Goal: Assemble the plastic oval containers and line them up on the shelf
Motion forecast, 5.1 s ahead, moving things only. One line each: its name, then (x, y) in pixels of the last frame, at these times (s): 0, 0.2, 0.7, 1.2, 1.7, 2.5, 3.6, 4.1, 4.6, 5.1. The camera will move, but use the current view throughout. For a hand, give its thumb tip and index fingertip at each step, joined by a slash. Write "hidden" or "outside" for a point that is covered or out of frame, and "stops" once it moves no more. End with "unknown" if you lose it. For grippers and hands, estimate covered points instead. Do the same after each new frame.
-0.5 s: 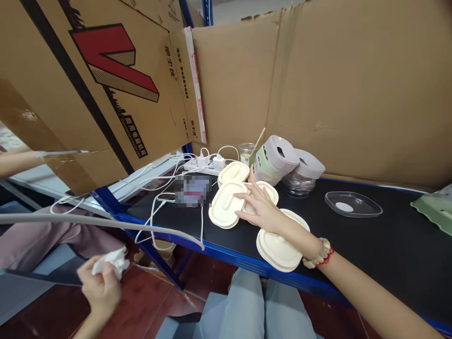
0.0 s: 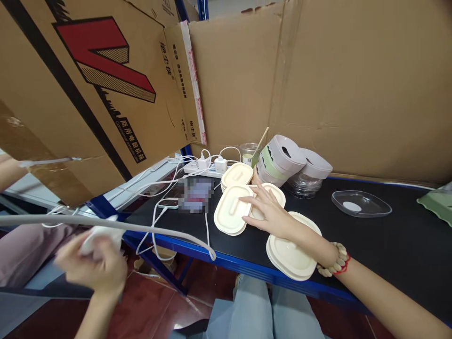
crumpled white tissue: (157, 226) (145, 212) (144, 207) stops
cream oval container base: (234, 210) (234, 210) (234, 210) (234, 211) (237, 210) (226, 171) (241, 175) stops
stack of cream oval bases: (294, 248) (294, 248) (294, 248) (294, 248) (294, 248) (294, 248) (304, 240) (312, 212) stops
green slotted oval insert: (439, 203) (439, 203) (439, 203) (439, 203) (439, 203) (439, 203) (439, 203) (439, 203) (439, 203) outside
right hand: (240, 219)/(236, 203) (240, 219)/(236, 203) (240, 219)/(236, 204) (240, 221)/(236, 205) (245, 224)/(238, 204) (245, 221)/(242, 193) (290, 271)/(271, 246) (355, 224)/(340, 208) (328, 226)/(316, 193) (426, 218)/(439, 204)

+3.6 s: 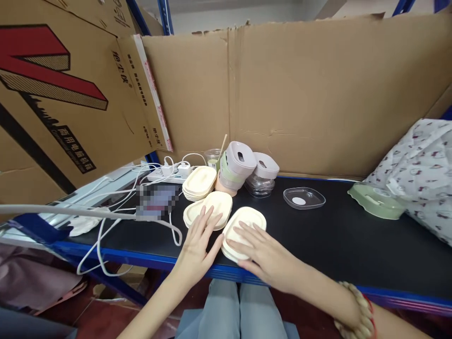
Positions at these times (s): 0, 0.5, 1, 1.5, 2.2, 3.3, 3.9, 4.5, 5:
stack of cream oval bases: (244, 234) (250, 208) stops
green slotted oval insert: (376, 202) (376, 202) (376, 202) (353, 197) (292, 204) (265, 233) (268, 232) (318, 181) (309, 172)
cream oval container base: hidden hidden hidden hidden hidden (267, 265) (267, 250) (268, 238) (274, 246)
clear oval lid with sticker: hidden hidden hidden (358, 193) (310, 199) (304, 186) (310, 194) stops
left hand: (217, 233)/(221, 212) (265, 258)/(279, 262) (284, 320)/(288, 326) unknown
right hand: (235, 265)/(223, 244) (294, 216)/(284, 203) (275, 220)/(267, 192) (348, 205)/(356, 193) (299, 214)/(306, 184) (299, 175)/(302, 179) (265, 268)/(256, 214) (315, 174)/(307, 182) (307, 163)/(301, 165)

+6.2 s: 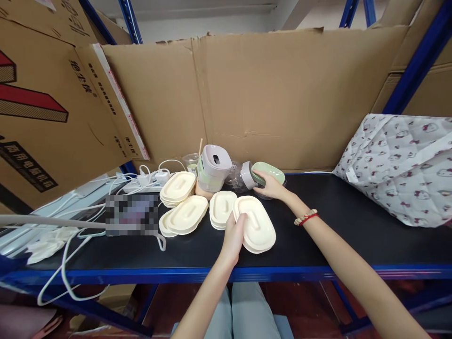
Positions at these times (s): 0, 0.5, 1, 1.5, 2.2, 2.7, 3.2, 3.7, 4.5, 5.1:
stack of cream oval bases: (222, 209) (222, 209) (227, 207) (253, 208) (260, 202) (308, 215) (318, 185) (312, 180) stops
cream oval container base: (254, 223) (254, 187) (278, 182) (272, 175) (277, 184) (317, 174) (322, 179) (323, 173) (275, 169) (270, 165)
lilac slotted oval insert: (248, 175) (264, 173) stops
lilac slotted oval insert: (216, 158) (216, 158) (216, 158) (216, 158) (216, 158) (216, 158) (216, 158) (216, 158) (213, 149) (253, 164)
clear oval lid with sticker: (238, 178) (245, 177) (253, 175) stops
left hand: (248, 213)/(249, 208) (264, 193)/(250, 176) (250, 229)/(246, 211) (236, 222)/(252, 219) (250, 216)/(253, 203) (308, 238)/(298, 224) (336, 202)/(329, 192) (252, 203)/(256, 196) (218, 159)/(212, 162) (256, 186)/(249, 183)
right hand: (252, 190)/(248, 172) (262, 169)/(261, 164) (277, 173)/(277, 172) (279, 176)/(278, 176) (285, 195)/(276, 186) (321, 169)/(324, 163) (330, 178)/(329, 172) (325, 173)/(323, 165) (282, 165)/(283, 158) (273, 160)/(265, 159)

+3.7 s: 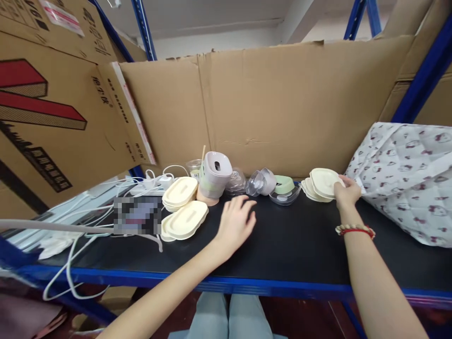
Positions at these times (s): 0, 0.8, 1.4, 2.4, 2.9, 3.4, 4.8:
cream oval container base: (327, 183) (275, 177) (269, 173) (247, 204) (257, 224) (259, 221) hidden
lilac slotted oval insert: (218, 165) (214, 156) (251, 171) (245, 204) (255, 223) (256, 221) (247, 211)
clear oval lid with sticker: (255, 184) (255, 184) (255, 184) (255, 184) (254, 184) (256, 182) (248, 205)
left hand: (250, 211)/(255, 204) (218, 166)/(212, 168) (254, 193)/(247, 190) (241, 188)/(243, 190) (249, 196)/(258, 209) (247, 198)/(252, 209) (248, 201)/(247, 198)
right hand: (329, 183)/(327, 174) (282, 173)/(284, 166) (272, 168)/(265, 167) (251, 180)/(248, 194) (258, 178)/(267, 176) (262, 175)/(260, 174) (250, 200)/(251, 188)

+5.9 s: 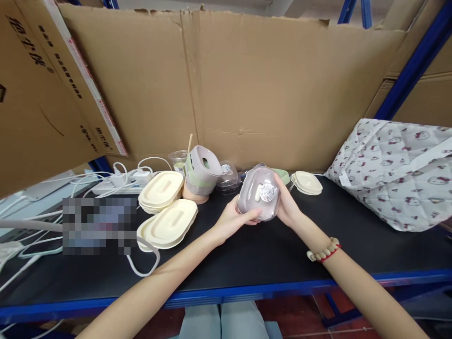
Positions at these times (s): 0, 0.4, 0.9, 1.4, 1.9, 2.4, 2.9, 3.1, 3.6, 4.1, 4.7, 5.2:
green slotted oval insert: (282, 176) (282, 176) (282, 176) (282, 176) (282, 176) (278, 178) (285, 168) (272, 159) (249, 189) (250, 196) (242, 188) (242, 209)
lilac slotted oval insert: (259, 195) (252, 197) (295, 162) (350, 201) (337, 194) stops
clear oval lid with sticker: (262, 193) (254, 190) (296, 156) (348, 195) (336, 189) stops
cream oval container base: hidden hidden hidden hidden hidden hidden hidden hidden (295, 178) (300, 158) (257, 177) (240, 208)
left hand: (266, 210)/(255, 197) (248, 192)/(250, 197) (239, 186)/(248, 191) (240, 194)/(246, 195) (249, 198)/(246, 204) (249, 205)/(247, 219) (251, 198)/(249, 209) (252, 190)/(251, 192) (249, 191)/(247, 193) (242, 188)/(248, 202) (238, 181)/(236, 181) (243, 187)/(237, 194)
right hand: (269, 172)/(260, 176) (258, 182)/(251, 185) (299, 163)/(296, 163) (345, 187)/(344, 193) (293, 175)/(291, 169) (266, 192)/(268, 185) (277, 177)/(280, 178) (265, 180)/(270, 180) (296, 180)/(290, 174) (290, 173)/(288, 170) (267, 188)/(262, 179) (243, 196)/(244, 194)

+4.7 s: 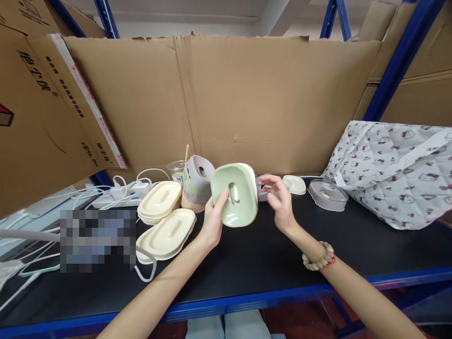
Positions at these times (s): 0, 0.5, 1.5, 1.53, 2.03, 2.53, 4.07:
green slotted oval insert: (234, 195) (236, 216) (252, 234) (252, 234) (248, 225) stops
lilac slotted oval insert: (262, 189) (262, 189) (266, 184) (266, 184) (252, 189) stops
clear oval lid with sticker: (247, 184) (247, 184) (249, 189) (249, 189) (270, 192) (251, 216) (249, 215)
cream oval container base: (251, 184) (236, 215) (251, 232) (251, 232) (247, 224) (248, 222) (251, 243)
left hand: (231, 189)/(231, 188) (237, 194)/(233, 200) (243, 207)/(249, 213) (242, 207)/(249, 214) (235, 203)/(244, 209) (236, 196)/(249, 204) unknown
right hand: (260, 194)/(256, 185) (238, 203)/(239, 201) (249, 199)/(245, 197) (249, 199)/(246, 200) (282, 167)/(273, 171) (245, 197)/(245, 188) (231, 222)/(234, 194)

